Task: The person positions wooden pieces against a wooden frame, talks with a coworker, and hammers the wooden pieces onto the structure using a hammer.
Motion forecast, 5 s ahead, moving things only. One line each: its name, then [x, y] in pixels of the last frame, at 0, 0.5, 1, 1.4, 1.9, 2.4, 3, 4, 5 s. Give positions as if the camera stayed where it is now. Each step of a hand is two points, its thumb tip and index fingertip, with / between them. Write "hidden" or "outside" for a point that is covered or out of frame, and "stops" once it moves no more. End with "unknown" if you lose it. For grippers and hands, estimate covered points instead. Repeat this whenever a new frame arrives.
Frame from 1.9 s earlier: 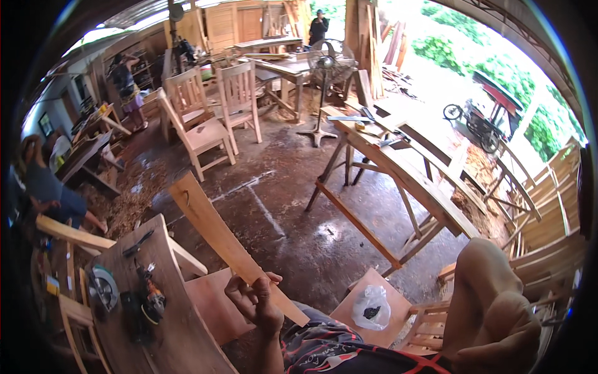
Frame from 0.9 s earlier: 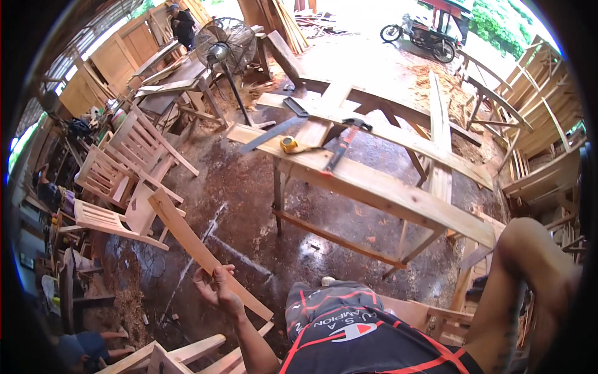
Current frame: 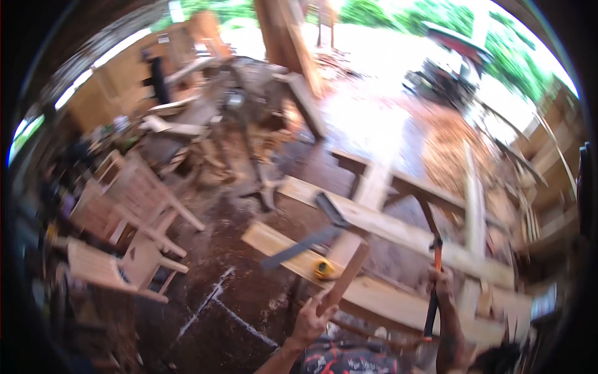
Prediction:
thin curved wooden slat: [340, 285] [443, 305] [433, 296] [429, 297] [425, 297] [428, 297] [425, 297] [444, 279] [428, 291]
orange and black claw hammer: [435, 285] [493, 350] [484, 339] [481, 326] [484, 329] [472, 336] [468, 335] [482, 331] [479, 344]
left hand: [336, 307]/[328, 293] [450, 311]/[453, 299] [446, 298]/[436, 295] [450, 299]/[440, 296] [449, 302]/[439, 298] [449, 301]/[437, 297] [449, 300]/[437, 296] [473, 277]/[460, 275] [420, 284]/[413, 276]
right hand: [432, 267]/[432, 268] [500, 340]/[498, 339] [497, 331]/[494, 328] [494, 306]/[488, 310] [494, 315]/[486, 320] [481, 325]/[476, 325] [480, 321]/[472, 327] [493, 319]/[482, 325] [497, 331]/[486, 332]

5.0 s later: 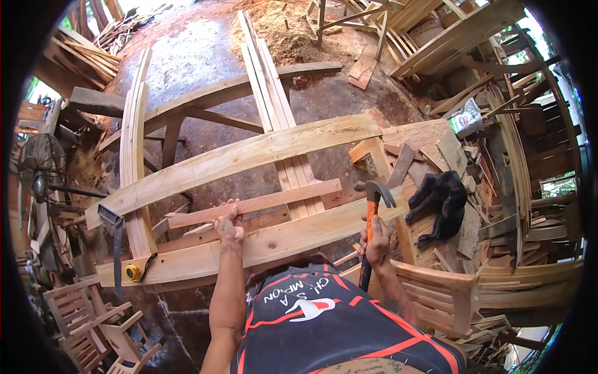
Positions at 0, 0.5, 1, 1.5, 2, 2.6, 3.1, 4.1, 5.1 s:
thin curved wooden slat: [254, 204] [253, 202] [253, 200] [247, 194] [191, 249] outside outside hidden [60, 292]
orange and black claw hammer: [371, 229] [369, 208] [356, 224] [367, 217] [365, 227] [247, 292] [191, 340] [115, 342] [100, 292]
left hand: [234, 206]/[223, 201] [232, 203]/[223, 199] [234, 201]/[224, 197] [233, 197]/[223, 192] [126, 250]/[132, 231] outside unknown
right hand: [379, 216]/[364, 219] [369, 207]/[358, 206] [360, 209]/[354, 214] [372, 199]/[363, 208] [351, 225]/[352, 218] [247, 312]/[247, 301] [204, 357]/[205, 350] [120, 355]/[122, 347] [97, 291]/[103, 289]

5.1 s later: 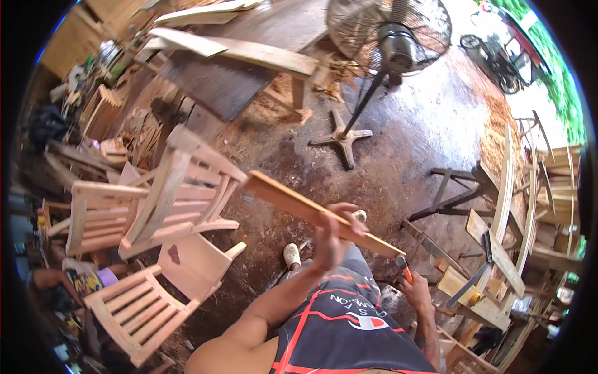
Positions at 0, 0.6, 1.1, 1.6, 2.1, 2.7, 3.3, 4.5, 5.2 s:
thin curved wooden slat: [322, 217] [499, 178] [516, 167] [508, 112] [509, 118] [533, 111] [533, 146] [528, 150] [529, 150]
orange and black claw hammer: [410, 281] [418, 201] hidden hidden hidden [524, 114] [543, 135] [530, 120] [521, 123]
left hand: [322, 217]/[353, 210] [498, 183]/[494, 178] [519, 172]/[523, 170] [508, 113]/[510, 113] [514, 124]/[516, 128] [533, 113]/[533, 118] [532, 142]/[531, 146] [532, 147]/[527, 151] [530, 150]/[529, 149]
right hand: [400, 276]/[408, 278] [416, 195]/[411, 201] [447, 149]/[443, 155] [455, 107]/[453, 114] [481, 108]/[479, 112] [524, 113]/[524, 114] [544, 139]/[541, 133] [531, 128]/[531, 126] [525, 134]/[521, 130]

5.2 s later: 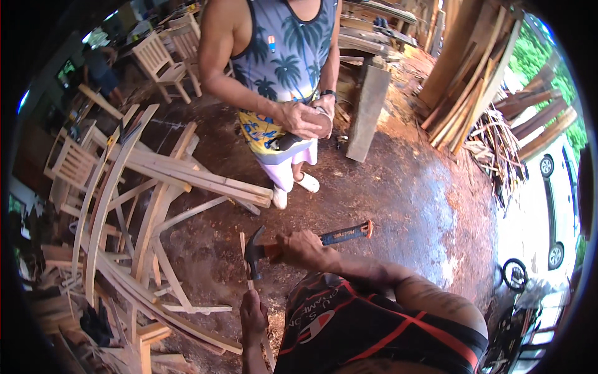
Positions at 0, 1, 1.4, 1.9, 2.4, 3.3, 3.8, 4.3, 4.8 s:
thin curved wooden slat: [251, 290] [266, 308] [270, 317] [278, 320] [276, 314] [285, 338] [271, 334] [263, 303] [316, 197]
orange and black claw hammer: [301, 243] [335, 298] [337, 306] [344, 309] [347, 306] [333, 309] [316, 324] [360, 277] [394, 193]
left hand: [250, 292]/[260, 301] [260, 314]/[272, 313] [279, 324]/[273, 318] [286, 325]/[287, 319] [275, 326]/[278, 320] [299, 349]/[283, 323] [281, 358]/[274, 337] [278, 317]/[276, 295] [328, 201]/[326, 198]
right hand: [276, 259]/[284, 245] [317, 304]/[316, 304] [316, 313]/[319, 312] [322, 315]/[324, 315] [325, 310]/[318, 307] [322, 314]/[324, 316] [304, 329]/[300, 331] [348, 278]/[359, 288] [387, 193]/[391, 198]

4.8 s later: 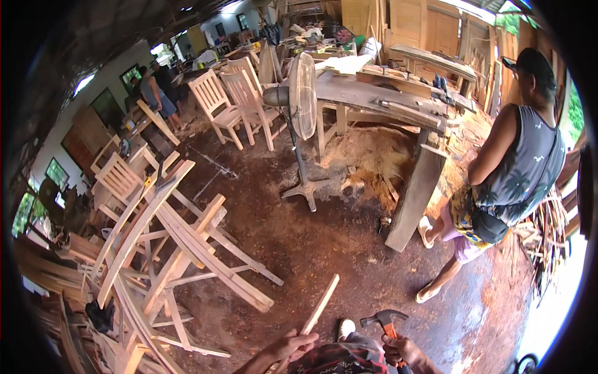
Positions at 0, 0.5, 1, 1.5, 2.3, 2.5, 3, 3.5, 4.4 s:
thin curved wooden slat: [306, 327] [316, 282] [200, 229] hidden hidden hidden hidden hidden hidden
orange and black claw hammer: [392, 338] [383, 296] [355, 246] [333, 207] [281, 194] [271, 179] [252, 151] [238, 131] hidden
left hand: [314, 337]/[319, 328] [327, 276]/[324, 282] [207, 222]/[198, 216] [188, 247]/[185, 248] [233, 124]/[235, 125] [232, 126]/[235, 128] [213, 128]/[213, 132] [195, 144]/[195, 147] [176, 181]/[178, 185]
right hand: [384, 337]/[387, 342] [376, 300]/[375, 298] [378, 254]/[385, 252] [325, 211]/[331, 213] [279, 194]/[282, 200] [270, 182]/[273, 187] [272, 146]/[276, 148] [235, 134]/[239, 135] [171, 159]/[175, 158]

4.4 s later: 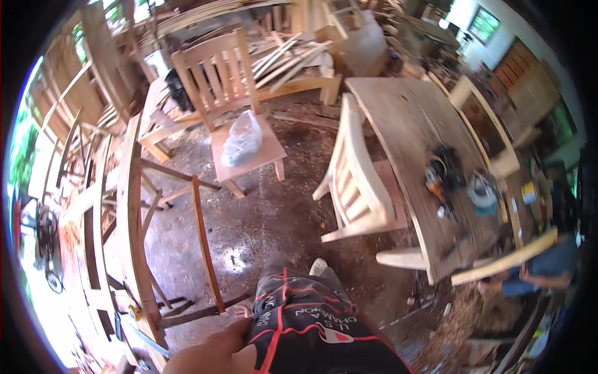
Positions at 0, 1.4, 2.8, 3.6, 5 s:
orange and black claw hammer: hidden [343, 277] hidden [253, 315] [192, 368]
left hand: [253, 320]/[251, 317] [251, 164]/[252, 160] [284, 154]/[284, 154] [337, 300]/[337, 298] outside
right hand: [359, 313]/[359, 318] [335, 281]/[340, 283] [288, 266]/[284, 274] [258, 313]/[253, 308] outside/[195, 368]

